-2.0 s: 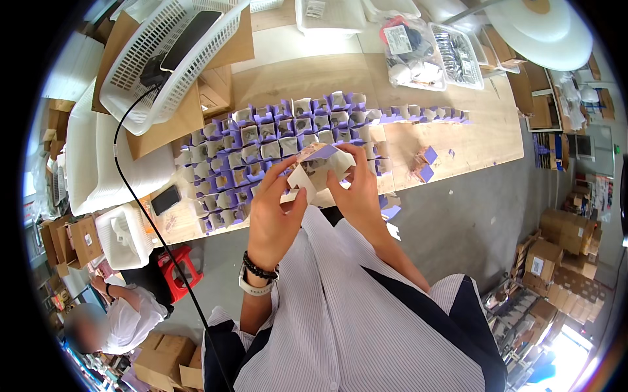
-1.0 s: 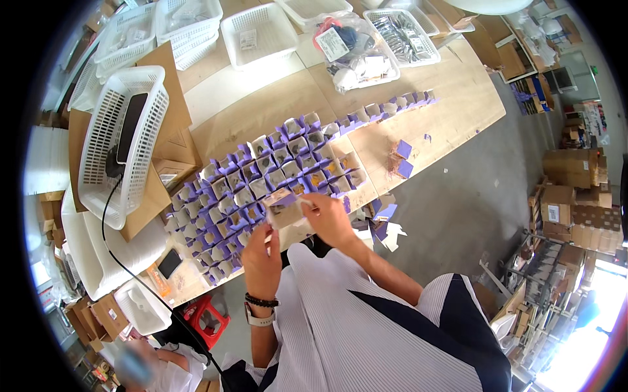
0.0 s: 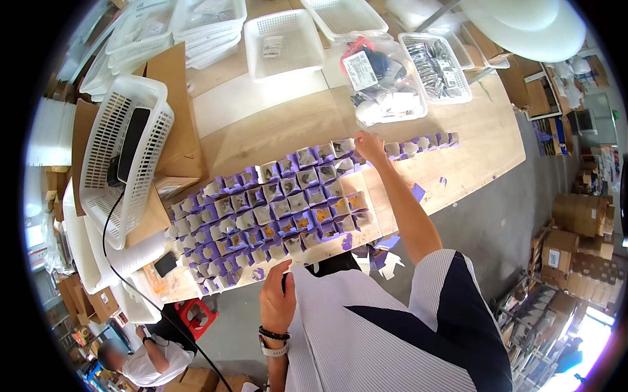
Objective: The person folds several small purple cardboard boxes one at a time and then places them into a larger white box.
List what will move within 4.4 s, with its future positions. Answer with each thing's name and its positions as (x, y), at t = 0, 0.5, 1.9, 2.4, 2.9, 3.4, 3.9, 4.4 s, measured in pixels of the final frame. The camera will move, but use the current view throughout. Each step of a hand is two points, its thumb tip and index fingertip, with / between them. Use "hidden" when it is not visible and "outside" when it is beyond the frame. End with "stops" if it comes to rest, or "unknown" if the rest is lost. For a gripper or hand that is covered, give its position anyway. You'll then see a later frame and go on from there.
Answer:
small purple cardboard box: (413, 195) (414, 193) (279, 288) (263, 291) (259, 293) (246, 297) (246, 289) (239, 285)
left hand: (289, 275)/(288, 264) (297, 270)/(298, 258) (289, 304)/(267, 275) (253, 301)/(245, 282) (255, 303)/(240, 287) (225, 304)/(227, 299) (223, 299)/(219, 289) (230, 308)/(211, 284)
right hand: (357, 141)/(357, 137) (410, 205)/(418, 191) (286, 290)/(277, 260) (266, 303)/(259, 271) (267, 300)/(260, 289) (243, 314)/(243, 298) (248, 313)/(241, 296) (238, 314)/(237, 304)

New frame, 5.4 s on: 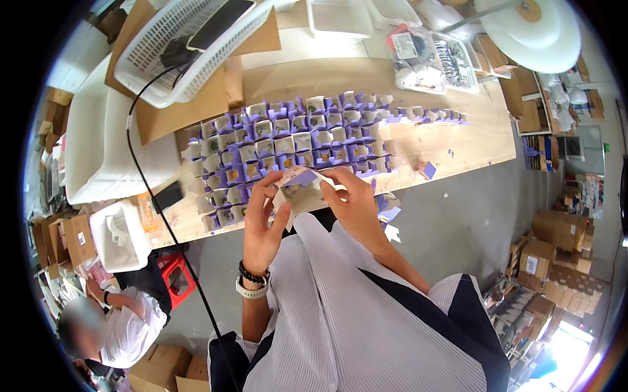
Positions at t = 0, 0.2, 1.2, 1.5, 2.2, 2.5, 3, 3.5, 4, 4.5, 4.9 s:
small purple cardboard box: (303, 191) (314, 192) (320, 182) (320, 182) (320, 182) hidden hidden hidden hidden hidden hidden
small purple cardboard box: (427, 170) (427, 170) (427, 170) (427, 170) (426, 176) (353, 180) (295, 195) (295, 198) (297, 205) (291, 208) (294, 201)
left hand: (286, 203)/(285, 188) (291, 205)/(289, 195) (269, 226)/(270, 221) (280, 223)/(287, 220) (325, 211)/(328, 204) (343, 200)/(330, 172) (289, 199)/(281, 178) (291, 199)/(281, 176) (295, 199)/(281, 185) (274, 195)/(272, 185) (277, 196)/(277, 186)
right hand: (322, 184)/(320, 174) (331, 187)/(332, 180) (304, 203)/(300, 203) (404, 185)/(411, 174) (416, 176)/(432, 177) (339, 204)/(359, 168) (305, 207)/(303, 172) (300, 214)/(305, 165) (327, 189)/(325, 183) (297, 205)/(306, 181) (323, 196)/(317, 180)

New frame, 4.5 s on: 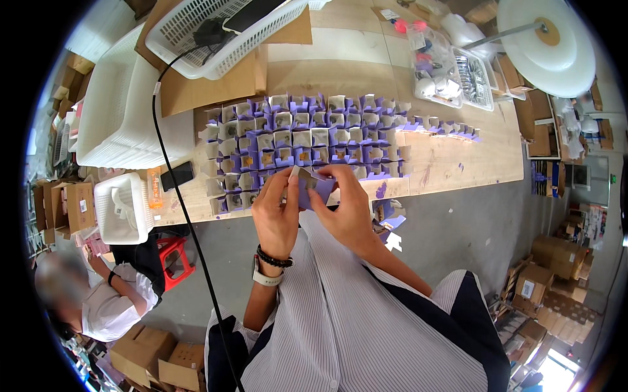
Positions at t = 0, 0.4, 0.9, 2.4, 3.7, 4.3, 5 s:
small purple cardboard box: (312, 189) (314, 184) (306, 176) (322, 180) (419, 142) (390, 145) (400, 138)
left hand: (292, 179)/(291, 169) (295, 181)/(296, 171) (294, 176)/(287, 169) (310, 181)/(305, 172) (367, 185)/(368, 181) (364, 183)/(366, 180) (331, 184)/(332, 181)
right hand: (313, 192)/(325, 169) (339, 187)/(336, 170) (322, 197)/(321, 185) (326, 204)/(318, 191) (429, 143)/(430, 144) (402, 140)/(399, 142) (418, 158)/(413, 157)

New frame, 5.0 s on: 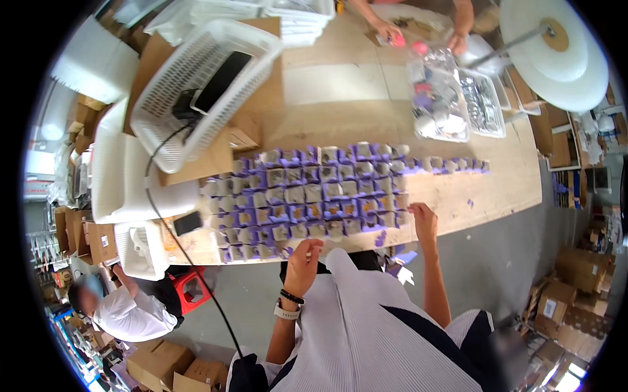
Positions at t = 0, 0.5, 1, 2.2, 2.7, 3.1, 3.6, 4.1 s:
white plastic basket with phone and charger: (201, 90) (201, 90) (201, 90) (182, 96) (101, 135) (94, 188) (103, 159) (100, 165)
left hand: (317, 247)/(319, 243) (238, 260)/(240, 257) (163, 255)/(166, 254) unknown
right hand: (416, 206)/(412, 205) (341, 212)/(338, 209) (249, 178)/(250, 172) (213, 128)/(215, 122) (119, 159)/(126, 133) (107, 174)/(111, 171) (119, 139)/(121, 139) (129, 104)/(126, 107)

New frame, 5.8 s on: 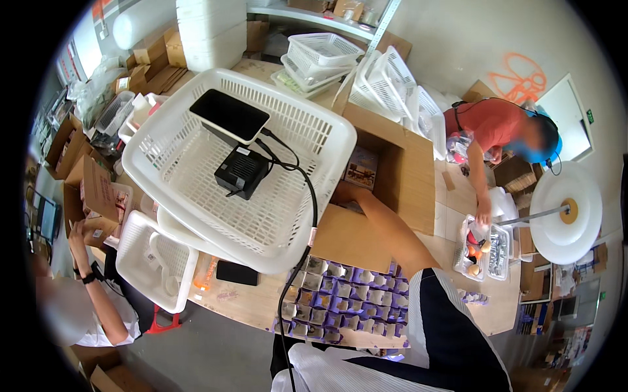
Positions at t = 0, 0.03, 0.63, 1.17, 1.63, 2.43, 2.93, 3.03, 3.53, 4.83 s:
large purple and white printed box: hidden hidden hidden (326, 186) (418, 207) (439, 336) (442, 342) (441, 342) (446, 343) (437, 334)
right hand: (329, 202)/(329, 189) (328, 201)/(329, 187) (324, 187)/(330, 171) (323, 195)/(328, 173) (447, 227)/(447, 218) (450, 355)/(448, 337) (444, 356)/(458, 336) (441, 358)/(459, 338) (440, 358)/(469, 338) (433, 349)/(454, 335)

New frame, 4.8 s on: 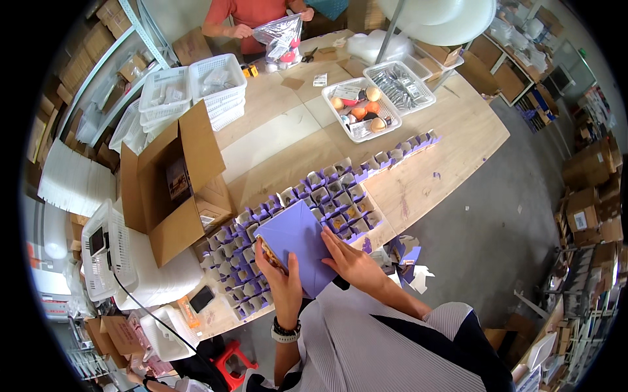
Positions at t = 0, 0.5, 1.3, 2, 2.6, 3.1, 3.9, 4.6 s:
large purple and white printed box: (297, 248) (307, 254) (308, 257) (316, 258) (314, 285) (312, 269) (317, 254) (313, 244)
left hand: (289, 255)/(260, 239) (294, 262)/(267, 246) (303, 271)/(264, 252) (292, 277)/(258, 252) (254, 273)/(262, 269) (254, 267)/(243, 251) (271, 272)/(282, 283) (312, 274)/(298, 258)
right hand: (326, 260)/(326, 233) (341, 252)/(343, 232) (339, 258)/(336, 249) (342, 262)/(342, 248) (344, 278)/(342, 263) (341, 270)/(339, 254) (356, 253)/(348, 246) (347, 255)/(346, 243)

